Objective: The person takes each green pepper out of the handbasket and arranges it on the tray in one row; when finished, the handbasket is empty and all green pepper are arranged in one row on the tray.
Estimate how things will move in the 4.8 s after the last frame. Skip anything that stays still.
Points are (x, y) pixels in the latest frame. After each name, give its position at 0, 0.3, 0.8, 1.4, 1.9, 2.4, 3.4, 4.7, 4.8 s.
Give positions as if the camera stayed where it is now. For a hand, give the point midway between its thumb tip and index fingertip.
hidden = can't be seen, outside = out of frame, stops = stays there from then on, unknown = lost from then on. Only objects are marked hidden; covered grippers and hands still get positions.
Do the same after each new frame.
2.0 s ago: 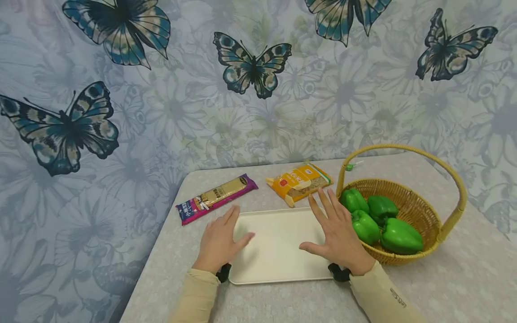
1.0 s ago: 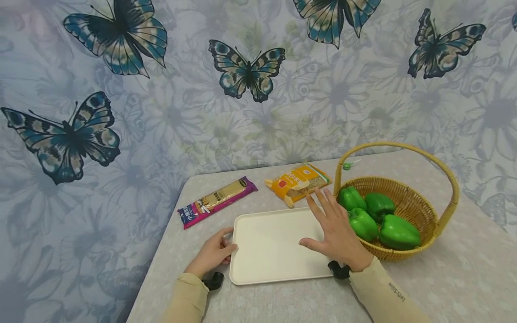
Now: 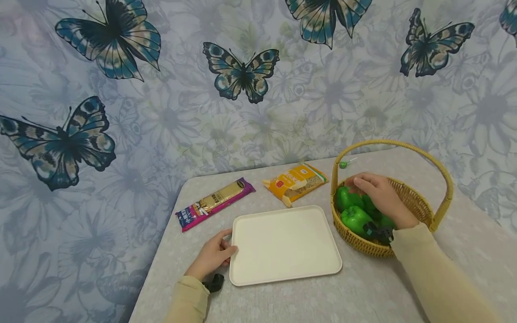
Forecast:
right hand: (343, 182) (336, 197) (335, 207) (336, 207) (340, 197) (337, 206) (334, 213) (335, 206) (334, 205)

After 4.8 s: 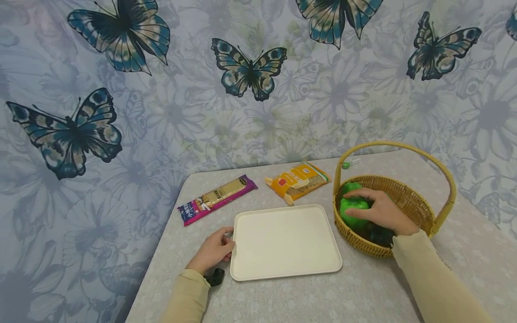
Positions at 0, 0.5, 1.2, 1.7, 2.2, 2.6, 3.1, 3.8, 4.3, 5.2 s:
green bell pepper: (355, 212) (353, 204) (289, 217) (252, 218) (242, 216) stops
right hand: (337, 205) (337, 196) (273, 213) (236, 215) (227, 213) (226, 213) (227, 211) (266, 187) (342, 171) (339, 189)

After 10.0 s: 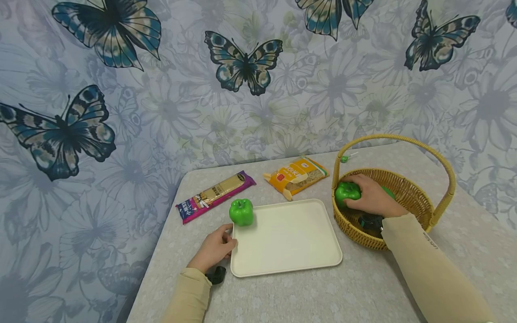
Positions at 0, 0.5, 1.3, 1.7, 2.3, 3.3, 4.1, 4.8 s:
green bell pepper: (348, 195) (348, 194) (348, 196) (347, 196) (348, 196) (348, 195) (331, 191) (267, 209)
right hand: (336, 191) (335, 190) (336, 191) (335, 191) (336, 192) (336, 189) (320, 190) (256, 208)

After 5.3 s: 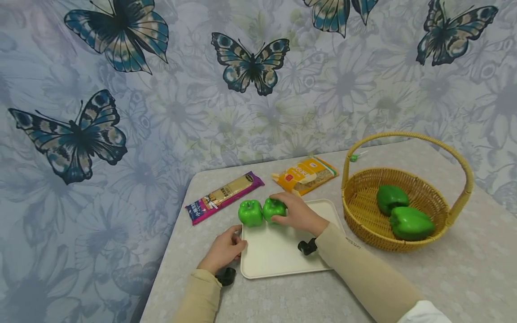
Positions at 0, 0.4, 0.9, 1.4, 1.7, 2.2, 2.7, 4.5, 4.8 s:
dark green bell pepper: (393, 199) (393, 199) (393, 199) (393, 199) (393, 199) (391, 203) (390, 203) (377, 203) (374, 203)
right hand: (264, 208) (263, 209) (264, 207) (308, 188) (351, 174) (366, 183) (367, 186) (360, 194) (358, 192)

